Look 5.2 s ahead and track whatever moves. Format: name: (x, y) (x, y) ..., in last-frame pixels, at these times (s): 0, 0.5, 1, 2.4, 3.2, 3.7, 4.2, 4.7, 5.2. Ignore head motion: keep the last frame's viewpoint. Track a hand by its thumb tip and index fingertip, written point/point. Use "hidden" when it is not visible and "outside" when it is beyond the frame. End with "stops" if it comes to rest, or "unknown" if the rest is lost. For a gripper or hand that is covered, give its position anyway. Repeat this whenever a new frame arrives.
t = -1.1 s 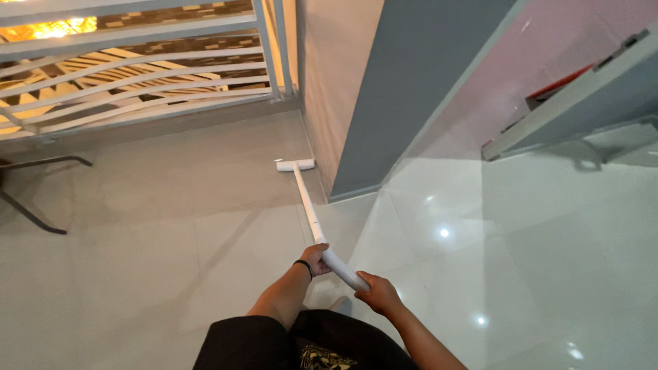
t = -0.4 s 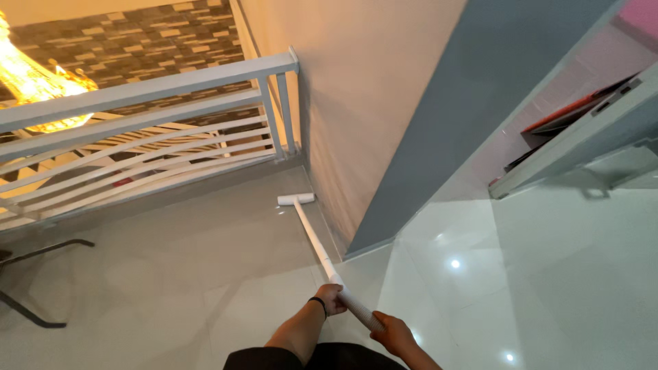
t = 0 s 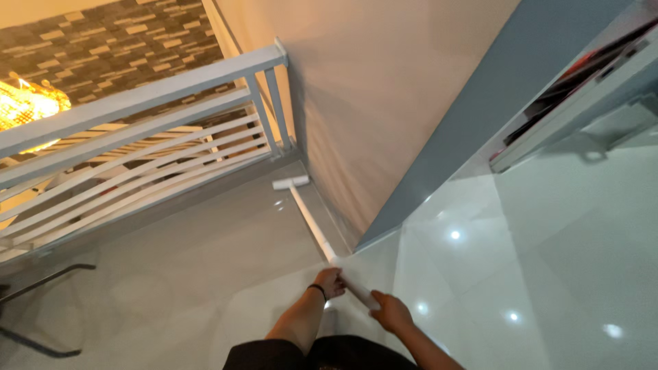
white vacuum cleaner wand with hose: (320, 237) (314, 230) (312, 242) (321, 283) (289, 255) (303, 313) (339, 352) (334, 343) (291, 302)
left hand: (345, 264)/(346, 271) (330, 263)/(332, 270) (327, 272)/(326, 274) (343, 297)/(349, 304) (289, 298)/(294, 301) (321, 325)/(329, 333) (364, 355)/(363, 361) (361, 349)/(362, 353) (319, 315)/(324, 320)
right hand: (372, 313)/(374, 292) (358, 293)/(360, 276) (355, 312)/(354, 290) (402, 351)/(396, 325) (334, 307)/(337, 287) outside/(368, 368) outside outside (370, 367)/(361, 342)

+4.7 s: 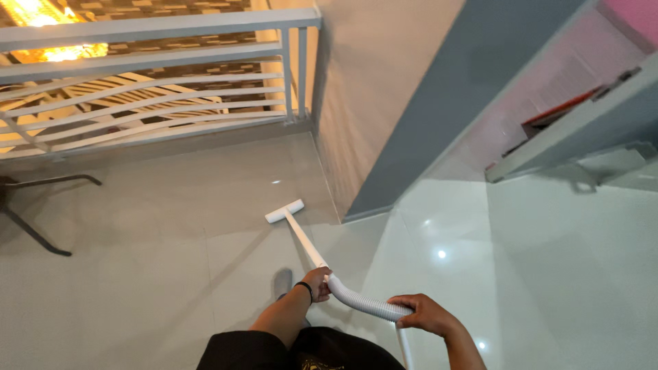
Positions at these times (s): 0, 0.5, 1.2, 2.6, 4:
white vacuum cleaner wand with hose: (313, 253) (282, 214) (260, 182) (292, 255) (264, 195)
left hand: (334, 268)/(334, 277) (303, 234)/(306, 243) (281, 215)/(283, 221) (312, 274)/(310, 284) (283, 215)/(286, 226)
right hand: (400, 323)/(388, 303) (340, 269)/(337, 254) (298, 235)/(300, 224) (352, 329)/(343, 307) (311, 251)/(310, 237)

